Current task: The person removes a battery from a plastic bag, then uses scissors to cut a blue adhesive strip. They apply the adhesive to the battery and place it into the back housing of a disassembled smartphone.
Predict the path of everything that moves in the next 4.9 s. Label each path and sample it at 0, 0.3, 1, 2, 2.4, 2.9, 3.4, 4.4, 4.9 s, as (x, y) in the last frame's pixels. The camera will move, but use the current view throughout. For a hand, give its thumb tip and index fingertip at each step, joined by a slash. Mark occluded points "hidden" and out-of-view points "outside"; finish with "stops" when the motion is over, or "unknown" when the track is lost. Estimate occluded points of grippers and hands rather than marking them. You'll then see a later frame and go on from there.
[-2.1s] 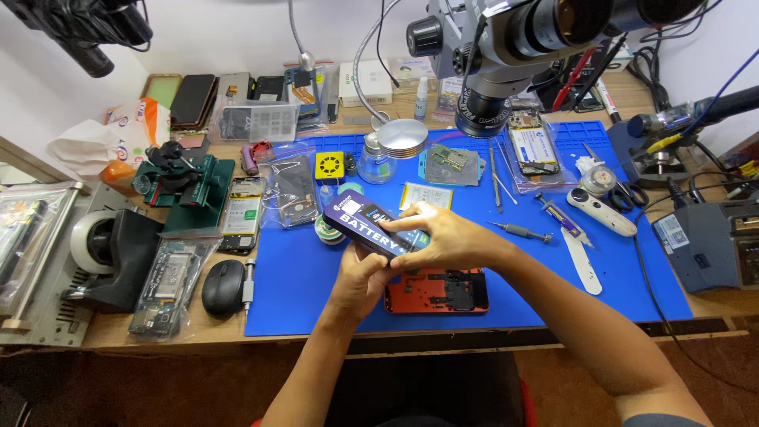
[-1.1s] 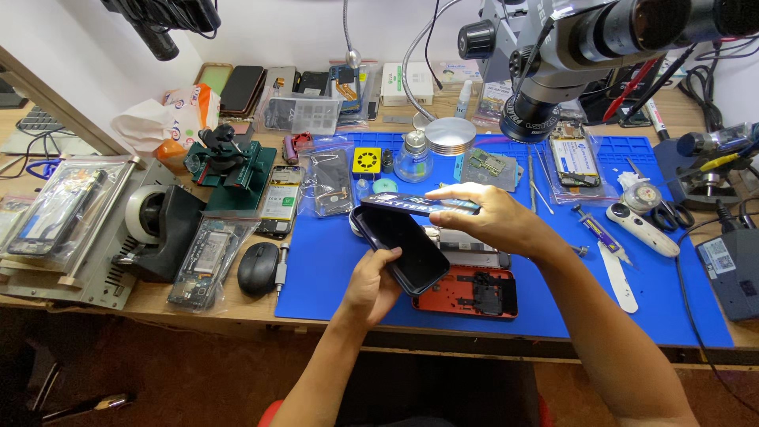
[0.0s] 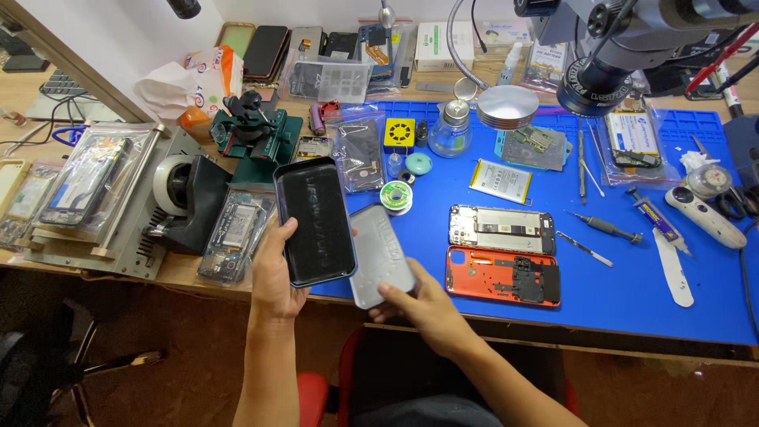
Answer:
metal tin lid printed BATTERY: (379, 256) (375, 271) stops
black-lined tin base: (315, 222) (329, 231) (351, 239) (359, 238) (342, 238) (361, 252) (345, 250) stops
black foam sheet: (315, 222) (330, 231) (426, 177) (427, 170) stops
black phone battery: hidden hidden (356, 258) (360, 255) (400, 206) (442, 213) (431, 250) (475, 224) (467, 213)
clear plastic battery bag: hidden hidden (352, 241) (355, 237) (405, 190) (449, 199) (436, 231) (475, 208) (464, 193)
blue adhesive strip: hidden hidden (352, 218) (340, 234) (336, 240) (357, 254) (340, 249) stops
blue adhesive strip: hidden hidden (360, 218) (349, 234) (345, 241) (364, 255) (349, 252) stops
blue and white warranty card: hidden hidden (342, 223) (339, 236) (339, 241) (360, 255) (347, 250) stops
left hand: (294, 220)/(314, 197) (310, 233)/(315, 214) (348, 238)/(344, 217) (327, 218)/(348, 218) (335, 237)/(300, 206) (397, 282)/(352, 236) (432, 252)/(430, 227) (480, 251)/(470, 201) (474, 246)/(456, 187)
right hand: (381, 287)/(380, 265) (384, 258)/(392, 235) (393, 211)/(392, 186) (361, 214)/(365, 201) (434, 158)/(442, 153) (482, 173)/(492, 171) (459, 208)/(454, 184) (568, 225)/(564, 217) (587, 182)/(585, 179)

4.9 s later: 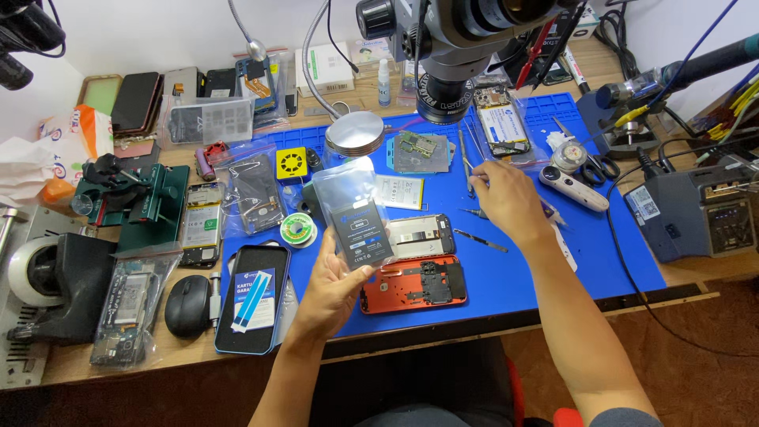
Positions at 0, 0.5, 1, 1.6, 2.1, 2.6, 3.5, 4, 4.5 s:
black phone battery: (363, 235) (356, 249) (351, 256) (361, 244) hidden hidden hidden hidden hidden
clear plastic battery bag: (356, 216) (347, 230) (345, 239) (357, 225) (345, 217) (340, 219) (334, 222) (336, 222) (332, 232)
grey-handled craft knife: (465, 158) (496, 163) (500, 167) (459, 257) (402, 277) (388, 281) (374, 293) (371, 292) (392, 268)
left hand: (374, 266)/(349, 211) (341, 227)/(353, 232) (338, 228)/(358, 224) (346, 218)/(353, 196) (339, 226)/(343, 212) (330, 226)/(333, 207) (328, 236)/(332, 220) (325, 232)/(334, 219) (310, 226)/(315, 210)
right hand: (474, 178)/(474, 175) (506, 171)/(514, 172) (508, 160)/(511, 160) (408, 232)/(408, 220) (358, 242)/(358, 228) (343, 243)/(345, 231) (336, 252)/(336, 235) (328, 249)/(327, 242) (333, 239)/(336, 236)

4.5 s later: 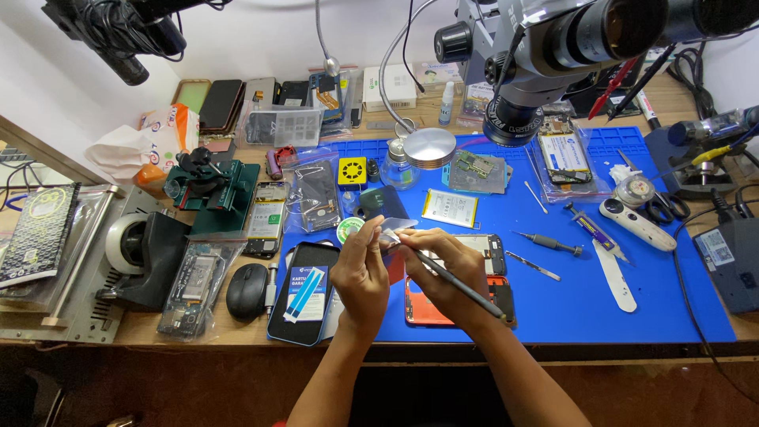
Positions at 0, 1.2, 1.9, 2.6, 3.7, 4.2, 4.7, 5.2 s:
black phone battery: hidden hidden hidden (393, 275) (411, 305) (404, 268) (431, 226) (419, 227)
clear plastic battery bag: (395, 241) (393, 243) (390, 242) (390, 254) (411, 290) (399, 254) (441, 219) (417, 223)
grey-handled craft knife: (454, 281) (443, 293) (450, 277) (539, 196) stops
left hand: (374, 233)/(382, 218) (380, 240)/(389, 226) (372, 235)/(382, 222) (380, 232)/(374, 210) (444, 270)/(439, 282) (382, 225)/(400, 225) (409, 234)/(405, 209) (403, 221)/(395, 227)
right hand: (397, 247)/(401, 244) (398, 251)/(398, 246) (405, 237)/(407, 234) (549, 205)/(560, 192) (462, 213)/(459, 219) (534, 213)/(543, 203) (449, 240)/(445, 234) (445, 236)/(439, 226)

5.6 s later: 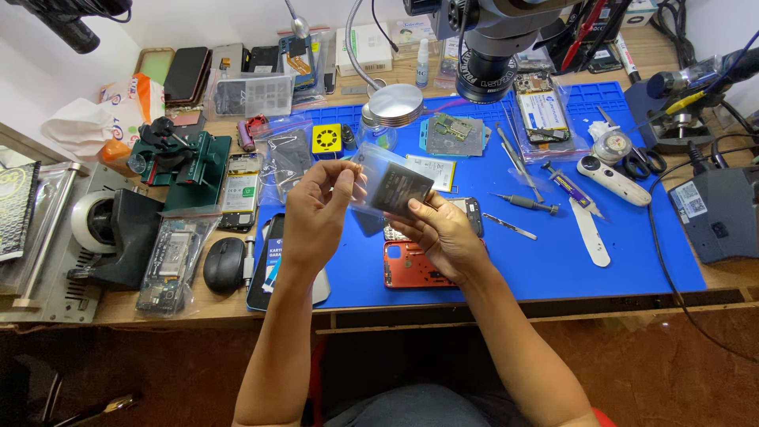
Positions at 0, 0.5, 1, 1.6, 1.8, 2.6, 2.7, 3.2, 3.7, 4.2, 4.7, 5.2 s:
black phone battery: (401, 191) (437, 179) (524, 192) (516, 199) (500, 191) (525, 193) (525, 193) (510, 198) (508, 202) (516, 204) (512, 212) (488, 176)
clear plastic battery bag: (382, 180) (327, 161) stops
blue adhesive strip: (276, 259) (276, 259) (276, 259) (276, 259) (276, 259) (276, 259) (276, 259) (276, 259) (289, 249) (281, 231) (337, 216) (344, 213)
blue adhesive strip: (283, 260) (283, 260) (283, 260) (283, 260) (283, 260) (283, 260) (283, 260) (283, 260) (297, 249) (291, 228) (344, 214) (350, 214)
left hand: (348, 172)/(358, 172) (299, 170)/(287, 162) (338, 191)/(344, 178) (371, 215)/(371, 197) (360, 216)/(361, 203) (293, 258)/(284, 243) (292, 257)/(285, 241) (291, 259)/(294, 237) (291, 260)/(289, 246) (280, 224)/(273, 218) (336, 191)/(314, 179) (416, 208)/(409, 188)
right hand: (412, 200)/(406, 193) (447, 185)/(444, 176) (518, 180)/(529, 179) (517, 192)/(513, 174) (498, 189)/(512, 169) (539, 185)/(541, 168) (538, 187)/(542, 170) (524, 189)/(523, 176) (518, 192)/(518, 180) (529, 194)/(526, 180) (528, 201)/(523, 186) (508, 169)/(505, 159)

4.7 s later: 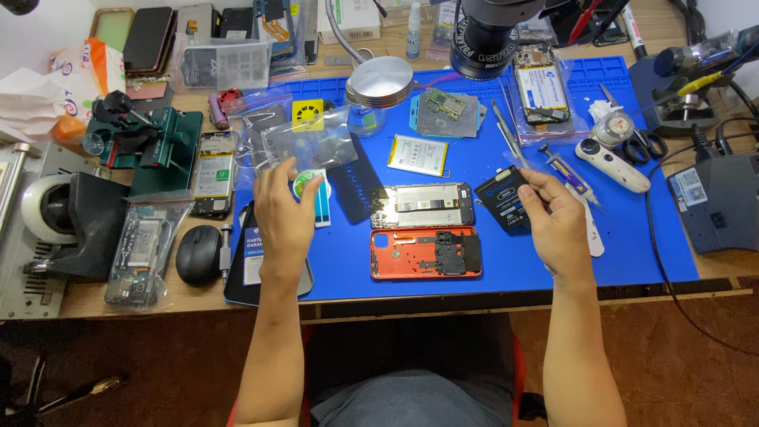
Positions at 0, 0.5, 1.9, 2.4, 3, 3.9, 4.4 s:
black phone battery: (506, 199) (482, 161) (478, 145) stops
blue adhesive strip: (318, 203) (326, 199) (373, 191) (394, 186) (400, 171) (409, 172) (411, 170)
blue adhesive strip: (325, 202) (333, 200) (378, 186) (402, 183) (409, 168) (419, 168) (421, 167)
black-handled scissors: (639, 140) (639, 140) (639, 140) (634, 143) (621, 254) (445, 252) (445, 252)
left hand: (316, 175)/(293, 162) (404, 194)/(396, 172) (378, 198)/(373, 196) (397, 195)/(395, 184) (403, 189)/(401, 179) (417, 194)/(406, 173) (419, 196)/(406, 172)
right hand: (523, 187)/(518, 170) (504, 152)/(500, 142) (496, 127)/(488, 121) (650, 145)/(650, 139) (638, 273)/(627, 238) (435, 263)/(427, 242) (434, 259)/(428, 239)

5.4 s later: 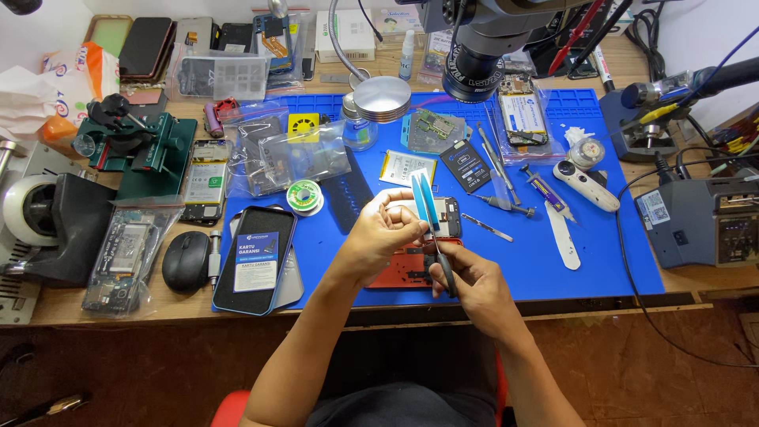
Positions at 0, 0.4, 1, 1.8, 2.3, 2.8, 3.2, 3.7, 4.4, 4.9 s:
black phone battery: (466, 166) (466, 166) (466, 166) (466, 166) (466, 166) (466, 166) (466, 166) (463, 159) (401, 204) (409, 203)
blue adhesive strip: (420, 202) (424, 205) (433, 218) (395, 193) (467, 201) (472, 198) (452, 202) (455, 189) (460, 168) (422, 210)
blue adhesive strip: (429, 199) (433, 204) (440, 220) (396, 192) (465, 199) (509, 229) (506, 227) (502, 223) hidden hidden
black-handled scissors: (442, 257) (444, 257) (446, 252) (585, 196) (582, 206) stops
left hand: (428, 225)/(418, 193) (432, 234)/(430, 203) (456, 254)/(461, 231) (404, 211)/(401, 210) (477, 222)/(473, 213) (451, 200)/(458, 200) (445, 208)/(446, 204) (368, 213)/(371, 199) (393, 194)/(369, 163) (400, 207)/(408, 210)
right hand: (431, 265)/(423, 248) (432, 263)/(425, 249) (437, 256)/(440, 236) (592, 215)/(582, 193) (488, 215)/(488, 198) (533, 217)/(535, 211) (488, 199)/(483, 202) (459, 173)/(486, 155) (469, 187)/(456, 184) (439, 213)/(431, 201)

